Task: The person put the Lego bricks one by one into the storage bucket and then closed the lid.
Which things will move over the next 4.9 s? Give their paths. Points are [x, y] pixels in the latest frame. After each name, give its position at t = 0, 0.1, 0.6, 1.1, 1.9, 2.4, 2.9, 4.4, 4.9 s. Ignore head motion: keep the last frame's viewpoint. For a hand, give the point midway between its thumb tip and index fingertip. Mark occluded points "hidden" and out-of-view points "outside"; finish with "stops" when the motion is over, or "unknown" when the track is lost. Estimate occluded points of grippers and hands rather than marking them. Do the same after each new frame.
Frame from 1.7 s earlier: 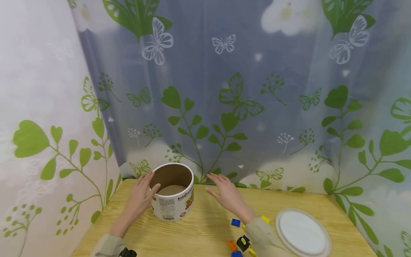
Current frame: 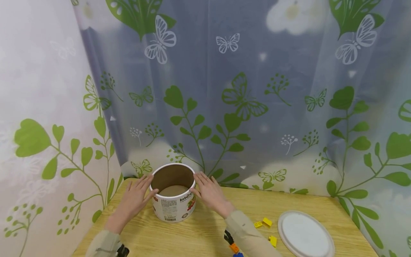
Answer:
white storage bucket: [173, 192] [174, 192] [177, 194] [182, 198] [192, 202] [198, 204] [203, 207] [210, 221] [211, 221]
left hand: [159, 180] [159, 180] [161, 183] [166, 185] [177, 188] [182, 189] [187, 193] [191, 207] [189, 203]

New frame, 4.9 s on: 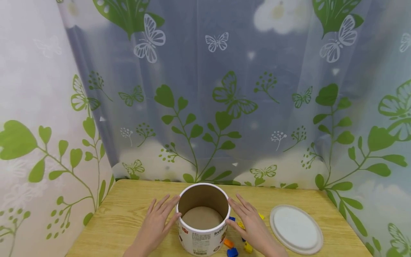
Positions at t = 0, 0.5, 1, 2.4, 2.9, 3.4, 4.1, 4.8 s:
orange Lego brick: hidden hidden [270, 254] [271, 255] [269, 245] [259, 222] [237, 200] [211, 193]
left hand: [182, 201] [190, 194] stops
right hand: [226, 205] [226, 205] [238, 200] [264, 247] [262, 239] [253, 217] [233, 197] [208, 190]

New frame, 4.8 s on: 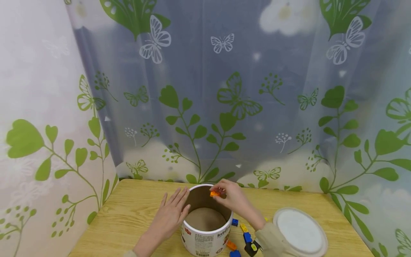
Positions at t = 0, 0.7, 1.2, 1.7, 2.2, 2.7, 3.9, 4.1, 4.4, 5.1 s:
orange Lego brick: [215, 194] [209, 197] [201, 215] stops
right hand: [211, 191] [206, 194] [206, 189] [214, 185] [230, 187] [246, 196] [262, 231] [261, 232] [262, 233] [262, 238]

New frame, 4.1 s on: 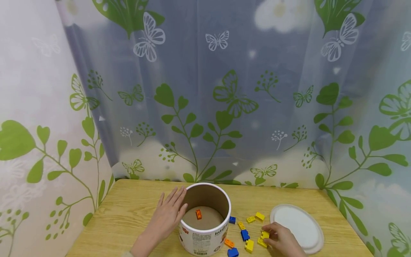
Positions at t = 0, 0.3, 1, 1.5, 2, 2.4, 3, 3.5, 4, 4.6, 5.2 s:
yellow Lego brick: [265, 235] [263, 236] [265, 240] [263, 225] [255, 206] [242, 197] [220, 194] [208, 195] [207, 198] [208, 220] [208, 220]
right hand: [259, 230] [259, 230] [259, 235] [259, 221] [251, 202] [239, 195] [219, 192] [208, 192] [207, 194] [215, 186] [235, 192]

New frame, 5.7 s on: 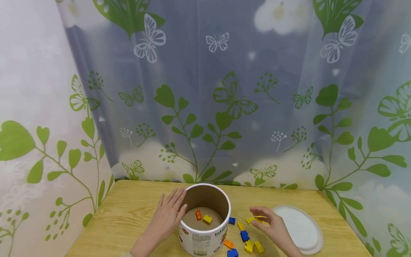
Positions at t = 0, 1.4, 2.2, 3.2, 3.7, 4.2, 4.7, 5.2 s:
thin yellow Lego brick: [259, 246] [259, 241] [260, 212] [246, 198] [221, 193] [208, 194] [206, 197] [207, 215]
right hand: [247, 209] [253, 235] [255, 208] [241, 195] [218, 190] [206, 191] [205, 193] [206, 188]

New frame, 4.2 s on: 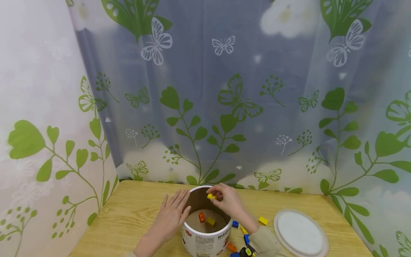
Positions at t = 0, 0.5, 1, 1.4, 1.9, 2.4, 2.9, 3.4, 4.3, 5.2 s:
thin yellow Lego brick: [211, 196] [210, 199] [210, 217] stops
yellow Lego brick: [263, 221] [263, 221] [263, 221] [263, 221] [263, 221] [263, 221] [263, 221] [264, 219] [264, 213] [260, 200]
right hand: [209, 193] [208, 195] [210, 190] [215, 186] [233, 186] [250, 193] [257, 206] [257, 213] [258, 208] [253, 195]

